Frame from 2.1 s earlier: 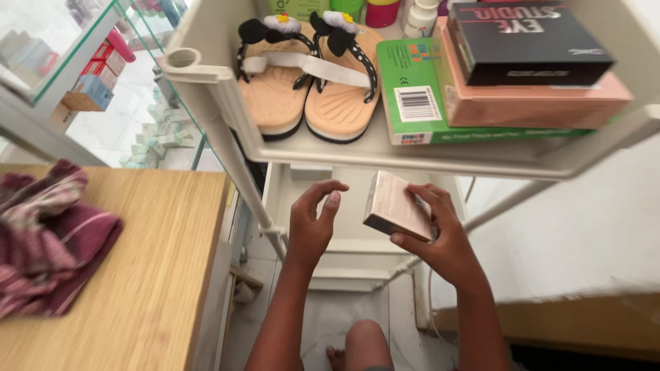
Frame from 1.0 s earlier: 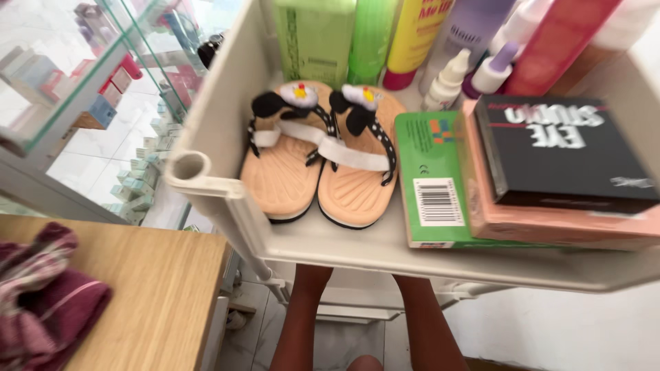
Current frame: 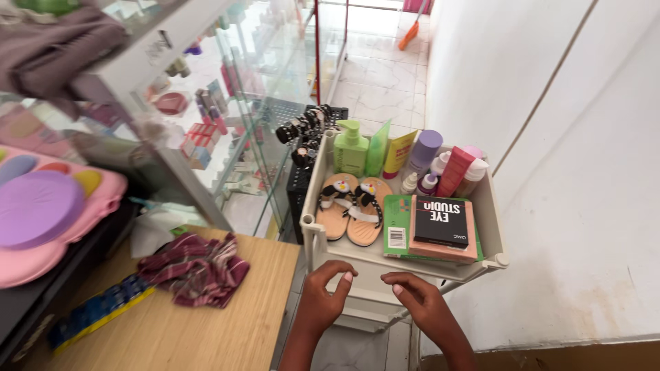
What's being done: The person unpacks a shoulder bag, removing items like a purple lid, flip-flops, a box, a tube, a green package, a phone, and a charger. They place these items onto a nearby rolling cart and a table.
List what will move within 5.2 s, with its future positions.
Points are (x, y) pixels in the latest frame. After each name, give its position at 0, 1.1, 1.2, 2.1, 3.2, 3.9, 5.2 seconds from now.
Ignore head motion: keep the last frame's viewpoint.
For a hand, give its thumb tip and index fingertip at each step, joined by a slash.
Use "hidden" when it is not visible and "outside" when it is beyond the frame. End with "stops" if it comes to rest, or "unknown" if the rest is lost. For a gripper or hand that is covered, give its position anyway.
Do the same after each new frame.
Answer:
light green box: hidden hidden hidden hidden outside outside (423, 320)
left hand: (349, 274)/(351, 274) outside outside outside outside (407, 368)/(403, 355) (400, 304)/(394, 303)
right hand: (397, 288)/(387, 282) outside outside outside outside outside (438, 339)/(435, 320)

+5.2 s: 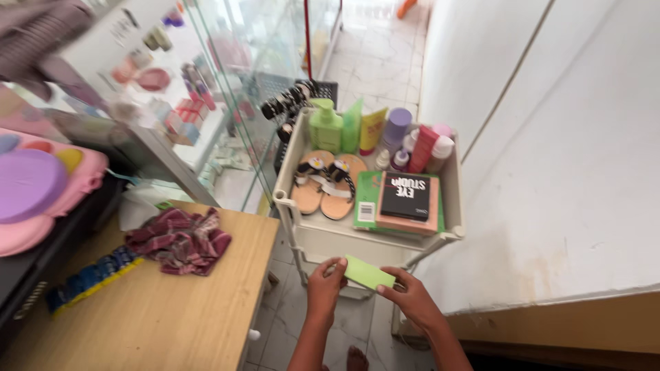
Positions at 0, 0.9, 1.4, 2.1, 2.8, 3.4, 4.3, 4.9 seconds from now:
light green box: (368, 274) (356, 254) (355, 261) (372, 217) (374, 206) hidden hidden hidden
left hand: (344, 260)/(343, 260) (354, 250)/(346, 229) (351, 249)/(344, 240) (356, 226)/(358, 222) (358, 221)/(356, 217) (352, 219)/(355, 215) (328, 255)/(336, 258) (254, 337)/(267, 331)
right hand: (379, 290)/(382, 275) (356, 274)/(357, 242) (360, 270)/(363, 257) (373, 217)/(379, 210) (377, 205)/(381, 197) (375, 203)/(377, 200) (402, 265)/(388, 262) (349, 280)/(330, 276)

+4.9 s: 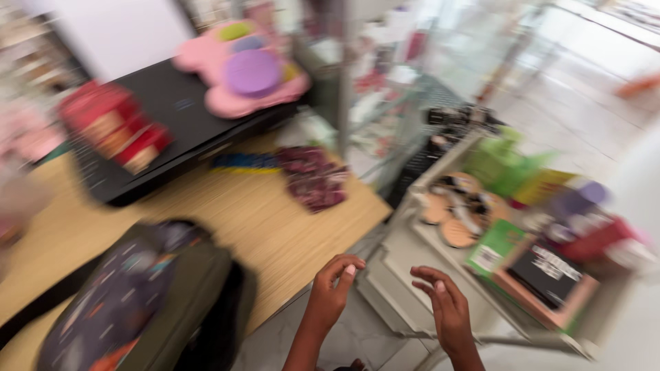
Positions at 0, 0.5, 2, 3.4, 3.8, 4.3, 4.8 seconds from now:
red and black cosmetics box: hidden hidden hidden (417, 302) (431, 289) (453, 290) (459, 292)
olive shoulder bag with space print: (144, 304) (144, 304) (120, 324) hidden (194, 233) stops
left hand: (352, 266)/(361, 270) outside/(186, 361) outside (379, 255)/(390, 255) (412, 261)/(412, 257) (433, 274)/(436, 261) (444, 279)/(443, 265)
right hand: (439, 282)/(421, 270) (262, 296)/(245, 298) (86, 350)/(74, 327) (439, 290)/(437, 290) (444, 291)/(442, 290) (460, 292)/(462, 288) (467, 293)/(464, 291)

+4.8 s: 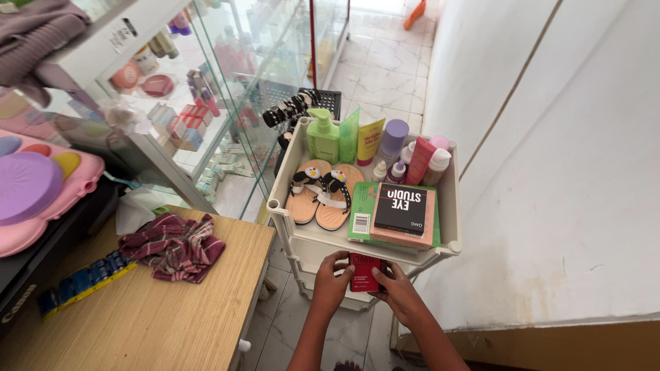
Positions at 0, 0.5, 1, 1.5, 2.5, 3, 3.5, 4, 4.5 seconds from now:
red and black cosmetics box: (366, 273) (360, 261) (362, 251) (375, 245) hidden hidden (370, 267) stops
left hand: (353, 265)/(347, 252) (347, 252)/(344, 242) (348, 248)/(348, 239) (349, 242)/(351, 237) (342, 248)/(346, 252) (318, 258)/(325, 259) outside outside outside
right hand: (375, 265)/(376, 261) (368, 257)/(375, 246) (366, 254)/(376, 239) (379, 242)/(386, 241) (363, 249)/(369, 251) (337, 262)/(331, 269) (250, 326)/(239, 336) outside outside

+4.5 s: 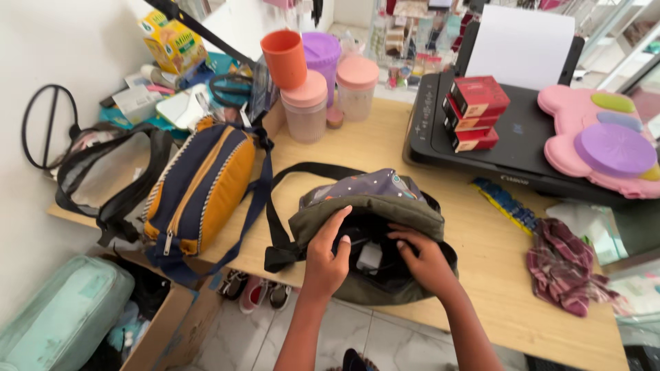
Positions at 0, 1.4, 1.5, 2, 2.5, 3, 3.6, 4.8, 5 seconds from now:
olive shoulder bag with space print: (371, 235) (373, 227) (370, 229) (372, 234) (346, 235) stops
phone in cartoon case: hidden hidden hidden (404, 248) (515, 244) (558, 270) (597, 287) (520, 227) (521, 206)
left hand: (345, 234)/(350, 206) (332, 221)/(323, 177) (330, 224)/(327, 181) (357, 211)/(357, 195) (416, 214)/(426, 235) (499, 230)/(508, 221) (562, 204)/(571, 206) (503, 169)/(511, 172) (505, 164)/(515, 169)
right hand: (398, 241)/(390, 231) (351, 225)/(346, 218) (356, 224)/(349, 216) (435, 245)/(436, 233) (586, 265)/(583, 239) (625, 316)/(637, 297) (590, 329)/(626, 327) (567, 260)/(564, 238) (559, 231)/(557, 213)

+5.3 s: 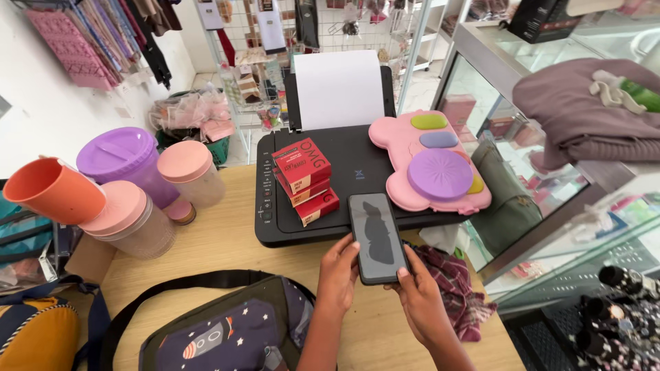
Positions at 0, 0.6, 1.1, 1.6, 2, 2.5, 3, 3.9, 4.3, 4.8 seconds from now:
olive shoulder bag with space print: (227, 335) (227, 335) (227, 335) (227, 335) (227, 335) (227, 335) (227, 335) (247, 362) (248, 361) (253, 362)
phone in cartoon case: (377, 238) (370, 219) (368, 198) (361, 193) stops
left hand: (356, 248)/(359, 237) (358, 258)/(351, 243) (355, 237)/(355, 236) (351, 229)/(351, 240) (337, 255)/(337, 265) (298, 324)/(297, 316) outside outside outside outside
right hand: (401, 273)/(400, 251) (390, 248)/(393, 230) (389, 233)/(397, 222) (387, 229)/(396, 226) (372, 252)/(372, 251) (329, 326)/(325, 317) outside/(304, 368) outside outside outside

